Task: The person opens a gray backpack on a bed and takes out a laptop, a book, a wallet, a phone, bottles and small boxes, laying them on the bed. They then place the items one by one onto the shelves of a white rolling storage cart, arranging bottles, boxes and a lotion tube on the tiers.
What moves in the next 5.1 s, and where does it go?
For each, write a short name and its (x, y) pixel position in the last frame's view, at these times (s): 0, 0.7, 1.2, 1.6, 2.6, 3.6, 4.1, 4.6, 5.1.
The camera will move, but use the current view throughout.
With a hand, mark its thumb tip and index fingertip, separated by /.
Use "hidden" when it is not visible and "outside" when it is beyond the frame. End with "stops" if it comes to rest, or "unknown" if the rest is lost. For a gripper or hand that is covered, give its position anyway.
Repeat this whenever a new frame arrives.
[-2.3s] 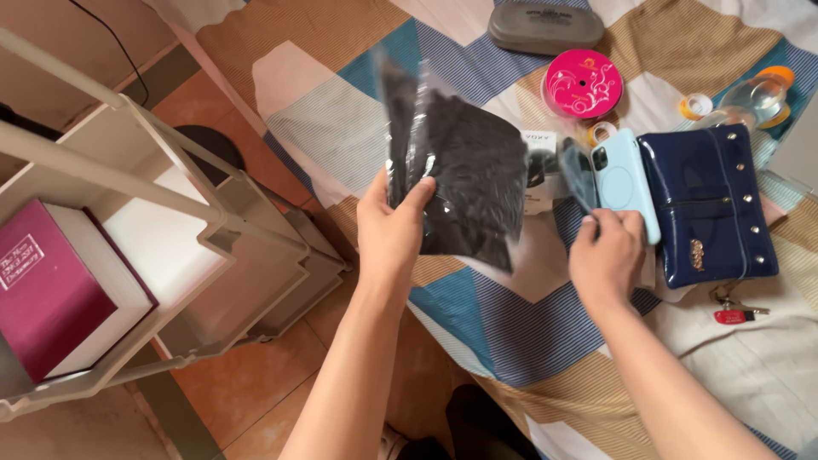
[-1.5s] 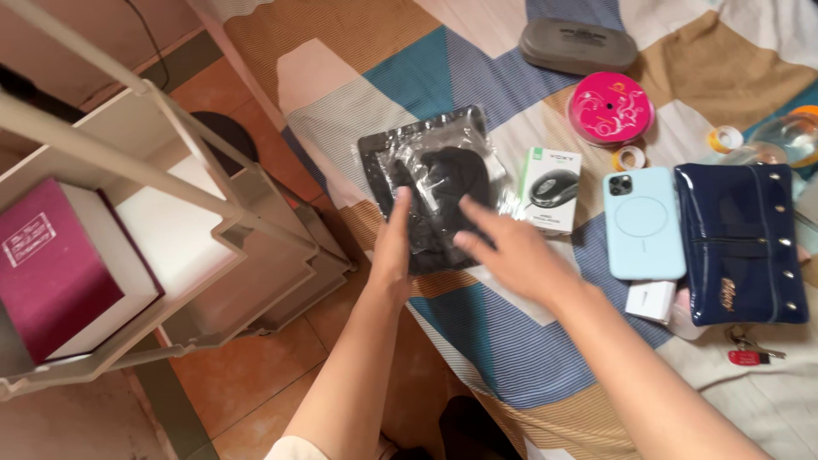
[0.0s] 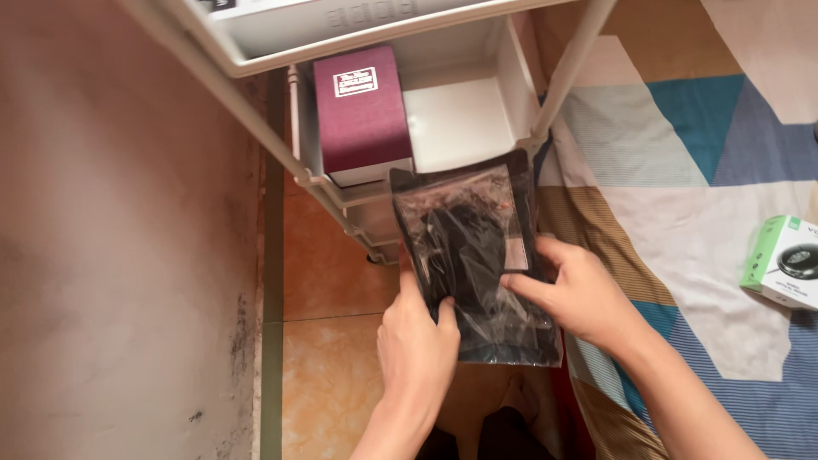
black items in clear plastic packets: (470, 262) (466, 116) (460, 91) (448, 76) (465, 102) stops
white and green mouse box: (786, 262) (786, 262) (786, 262) (786, 262) (786, 262) (723, 203) (572, 132) (446, 114) (475, 102)
left hand: (448, 297)/(413, 258) (442, 127)/(409, 106) (441, 96)/(416, 31) (480, 143)/(445, 124) (541, 242)/(515, 191) (701, 217)/(662, 214) (557, 142)/(543, 147) (425, 118)/(428, 128) (471, 116)/(452, 121)
right hand: (509, 279)/(520, 261) (492, 112)/(529, 62) (484, 89)/(508, 45) (476, 104)/(481, 80) (635, 246)/(628, 209) (694, 223)/(756, 209) (633, 117)/(632, 84) (606, 128)/(594, 122) (608, 150)/(597, 149)

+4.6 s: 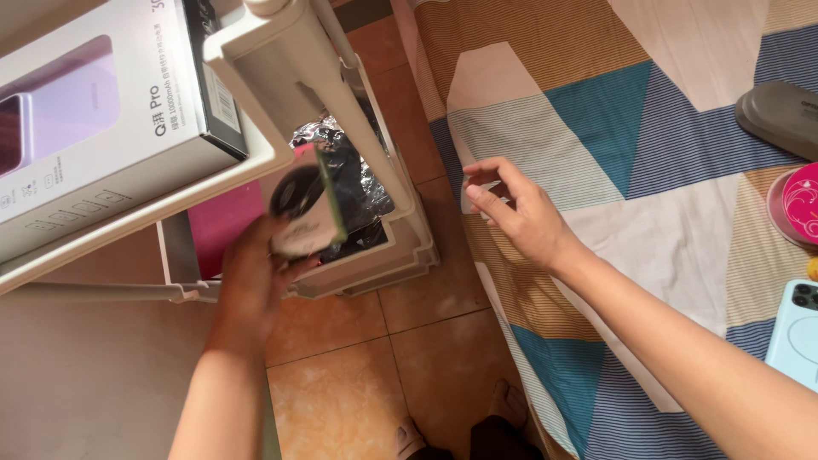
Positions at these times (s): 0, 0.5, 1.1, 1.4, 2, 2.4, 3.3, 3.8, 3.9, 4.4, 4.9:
white and green mouse box: (304, 202) (349, 159) (345, 154) stops
phone in light blue case: (798, 335) (798, 335) (798, 335) (807, 341) (786, 317) outside (363, 368) (109, 407) (62, 374) outside outside
left hand: (279, 219)/(295, 217) (347, 177)/(334, 181) (462, 260)/(452, 255) (588, 283)/(579, 275) (642, 328)/(632, 317) (612, 334)/(605, 327) (301, 434)/(305, 400) outside outside (169, 242)/(8, 86) (201, 230)/(38, 112)
right hand: (472, 190)/(467, 174) (487, 206)/(483, 195) (592, 249)/(595, 231) (732, 306)/(775, 285) (732, 336)/outside outside (391, 422)/(382, 337) outside/(69, 349) outside unknown

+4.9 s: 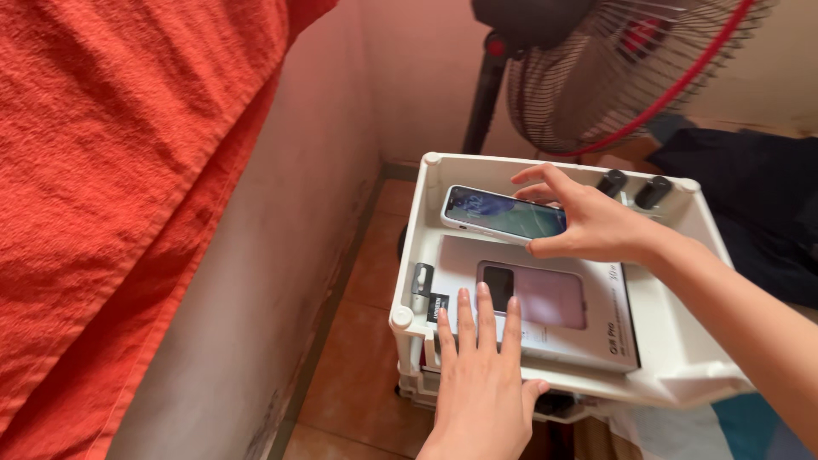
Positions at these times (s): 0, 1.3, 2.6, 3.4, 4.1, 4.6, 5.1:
phone in light blue case: (506, 216) (501, 213) (479, 208) stops
large white power bank box: (534, 300) (534, 300) (513, 292) (508, 279) (510, 277) (458, 266) (458, 266)
left hand: (544, 385)/(506, 300) (538, 371)/(505, 289) (479, 286)/(457, 244) (449, 229)/(437, 205) (486, 253)/(467, 219) outside/(723, 429) outside
right hand: (535, 252)/(516, 182) (523, 242)/(526, 199) (578, 332)/(584, 302) (548, 239)/(539, 237) (577, 266)/(580, 225) outside/(773, 442) outside

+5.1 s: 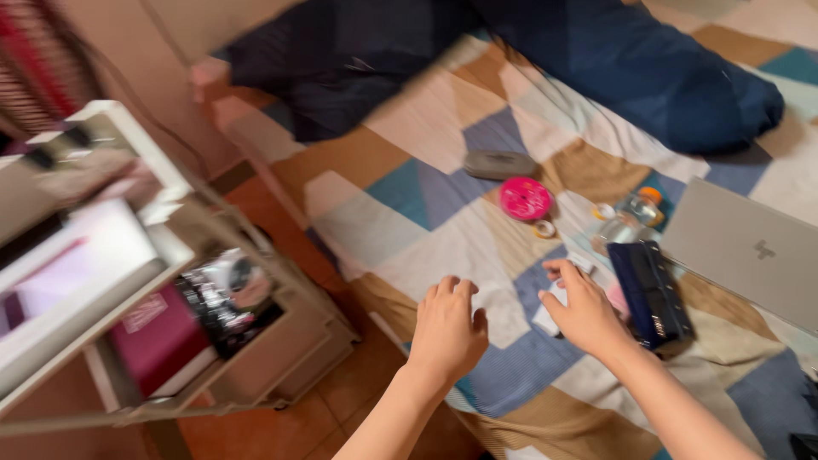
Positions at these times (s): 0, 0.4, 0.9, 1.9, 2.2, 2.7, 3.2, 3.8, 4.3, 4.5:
slim white stylus box: (560, 296) (560, 296) (545, 254) (295, 337) (221, 315) (214, 318) (217, 307) stops
pink lotion tube: (617, 299) (617, 299) (617, 299) hidden hidden hidden hidden (561, 298) (566, 294) (527, 288)
left hand: (478, 315)/(472, 292) (528, 317)/(516, 299) (541, 301)/(524, 287) (292, 359)/(278, 352) (251, 368)/(236, 359) (253, 362)/(236, 356) (320, 349)/(306, 337) (454, 363)/(441, 350) (490, 349)/(476, 341) (504, 317)/(499, 325)
right hand: (542, 296)/(548, 267) (584, 307)/(589, 290) (568, 296)/(569, 285) (334, 339)/(324, 322) (244, 320)/(250, 301) (260, 337)/(249, 319) (322, 333)/(314, 326) (538, 310)/(566, 302) (557, 308)/(588, 310) (551, 318)/(549, 308)

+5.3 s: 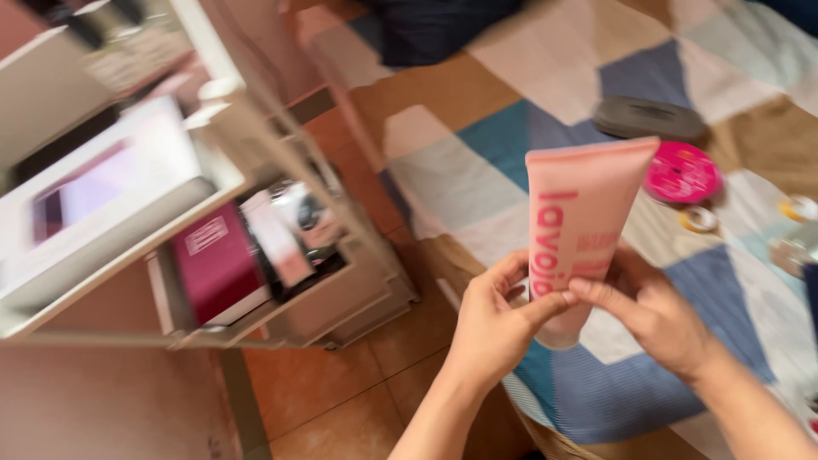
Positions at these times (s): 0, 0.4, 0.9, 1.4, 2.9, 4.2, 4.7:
pink lotion tube: (578, 236) (256, 53) (149, 20) (168, 22) hidden hidden hidden
small yellowish tape roll: (699, 220) (699, 220) (699, 220) (699, 220) (699, 220) (665, 224) (664, 225)
yellow tape roll with white core: (800, 208) (800, 208) (800, 208) (800, 208) (800, 208) (766, 199) (744, 203)
left hand: (572, 297)/(560, 257) (255, 220)/(224, 177) (169, 248)/(123, 207) (190, 248)/(159, 207) (659, 240)/(635, 225) (647, 229)/(631, 239) (650, 229)/(631, 230)
right hand: (580, 286)/(567, 257) (277, 39)/outside (158, 38)/outside (175, 75)/outside (783, 226)/(803, 220) (729, 218)/(743, 189) (706, 229)/(721, 216)

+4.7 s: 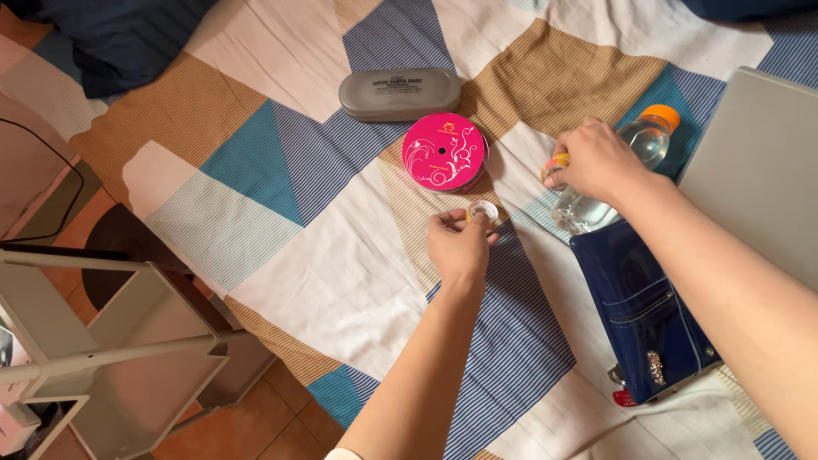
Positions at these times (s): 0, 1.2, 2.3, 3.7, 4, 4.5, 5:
pink ribbon spool: (444, 152) (448, 145) (217, 386) (136, 357) (149, 329) (126, 366) (126, 366)
small yellowish tape roll: (482, 215) (425, 231) (224, 431) (139, 393) (138, 405) (138, 398) (176, 359)
yellow tape roll with white core: (559, 162) (425, 230) (210, 444) (134, 404) (132, 418) (132, 411) (137, 375)
left hand: (480, 212)/(465, 213) (400, 214)/(414, 212) (182, 438)/(200, 421) (112, 410)/(121, 388) (107, 421)/(116, 402) (115, 409)/(123, 392) (128, 368)/(126, 363)
right hand: (545, 182)/(559, 159) (458, 161)/(483, 134) (231, 385)/(237, 358) (150, 370)/(156, 348) (150, 336)/(163, 311) (129, 405)/(129, 390) (158, 357)/(154, 348)

